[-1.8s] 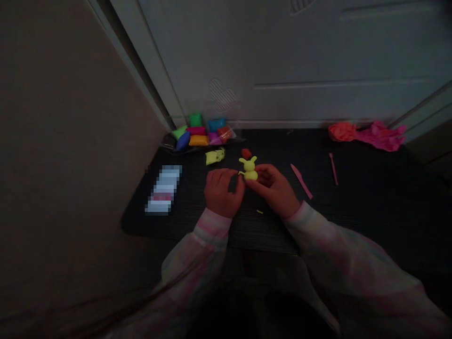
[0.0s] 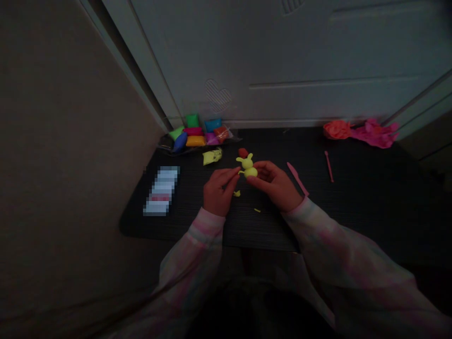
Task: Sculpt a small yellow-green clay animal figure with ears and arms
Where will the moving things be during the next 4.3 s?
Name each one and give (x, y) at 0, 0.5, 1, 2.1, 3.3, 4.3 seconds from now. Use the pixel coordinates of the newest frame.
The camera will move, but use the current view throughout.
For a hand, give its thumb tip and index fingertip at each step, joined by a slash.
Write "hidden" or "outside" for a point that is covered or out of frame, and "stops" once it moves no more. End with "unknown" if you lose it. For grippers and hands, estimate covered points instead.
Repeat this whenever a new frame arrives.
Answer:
right hand: (247, 180)/(252, 169) (247, 179)/(252, 170) (246, 180)/(251, 170) (247, 181)/(251, 170) (245, 184)/(249, 171) (256, 170)/(246, 173)

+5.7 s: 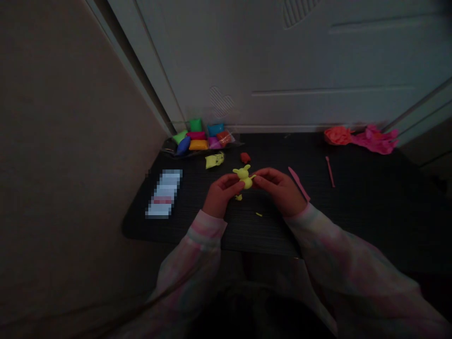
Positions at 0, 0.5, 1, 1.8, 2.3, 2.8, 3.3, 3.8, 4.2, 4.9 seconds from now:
yellow-green clay animal figure: (244, 177) (243, 174) (244, 173) (248, 174) (262, 171) (263, 177) (255, 169) stops
left hand: (244, 184)/(241, 177) (242, 180)/(239, 174) (243, 182)/(241, 175) (243, 186)/(243, 173) (236, 180)/(239, 171) (236, 180)/(240, 172) (224, 173)/(229, 168) (219, 173)/(224, 169) (216, 173)/(221, 170) (215, 175)/(216, 173)
right hand: (253, 179)/(253, 179) (248, 186)/(247, 176) (249, 185)/(251, 177) (250, 185)/(259, 169) (268, 172)/(262, 171) (269, 178)/(259, 174) (255, 176)/(261, 163) (255, 178)/(259, 165) (257, 178)/(260, 167) (262, 173)/(261, 171)

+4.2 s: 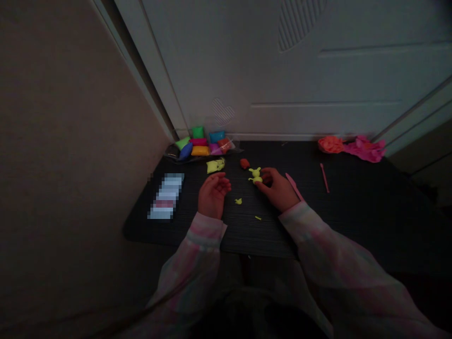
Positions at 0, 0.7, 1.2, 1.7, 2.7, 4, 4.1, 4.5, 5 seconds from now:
thin yellow-green clay strip: (258, 218) (258, 218) (258, 218) (258, 218) hidden hidden (255, 205) (252, 207) (248, 209)
small yellow-green clay scrap: (239, 202) (239, 202) (239, 202) (249, 188) (248, 194) hidden hidden hidden hidden
yellow-green clay lump: hidden (220, 195) hidden hidden hidden (243, 195) (241, 190) (238, 187) (238, 189)
left hand: (218, 177)/(223, 175) (216, 179)/(218, 177) (219, 191)/(225, 184) (246, 203)/(248, 202) (247, 195)/(249, 190) (243, 196)/(245, 194) (241, 194)/(242, 192) (238, 191)/(239, 188) (238, 191)/(239, 189)
right hand: (256, 183)/(259, 173) (261, 178)/(260, 177) (238, 209)/(237, 199) (247, 191)/(245, 190) (246, 197)/(243, 195) (258, 205)/(255, 205) (259, 207)/(255, 203) (260, 223)/(252, 205) (259, 227)/(250, 209)

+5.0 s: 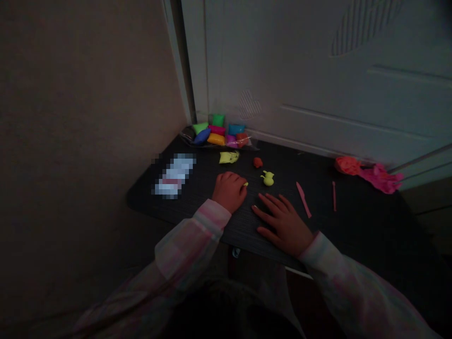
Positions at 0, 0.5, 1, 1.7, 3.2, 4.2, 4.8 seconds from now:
yellow-green clay lump: (246, 185) (244, 185) (244, 186) (244, 187) (229, 181) hidden (217, 171)
left hand: (246, 187)/(247, 185) (244, 187)/(243, 185) (244, 187)/(244, 185) (247, 189)/(246, 187) (229, 182)/(232, 177) (221, 171)/(215, 190) (219, 172)/(222, 169)

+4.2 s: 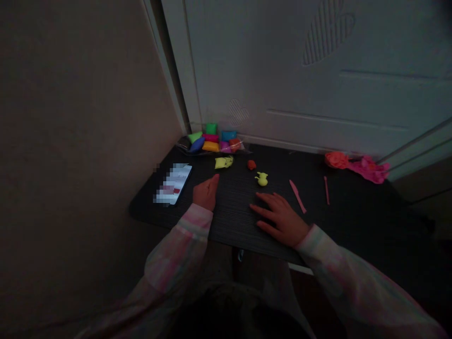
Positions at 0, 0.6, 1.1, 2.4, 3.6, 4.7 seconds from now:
thin yellow-green clay strip: hidden hidden (254, 202) hidden (280, 175) (278, 174)
yellow-green clay lump: hidden (212, 176) (218, 182) (225, 182) (230, 183) (230, 183)
left hand: (216, 176)/(212, 194) (214, 177)/(217, 174) (227, 182)/(222, 180) (229, 186)/(229, 178) (265, 182)/(251, 164) (271, 181)/(264, 173)
right hand: (259, 223)/(250, 207) (257, 223)/(251, 205) (257, 222)/(251, 203) (255, 201)/(253, 203) (283, 173)/(284, 172) (281, 173)/(281, 172)

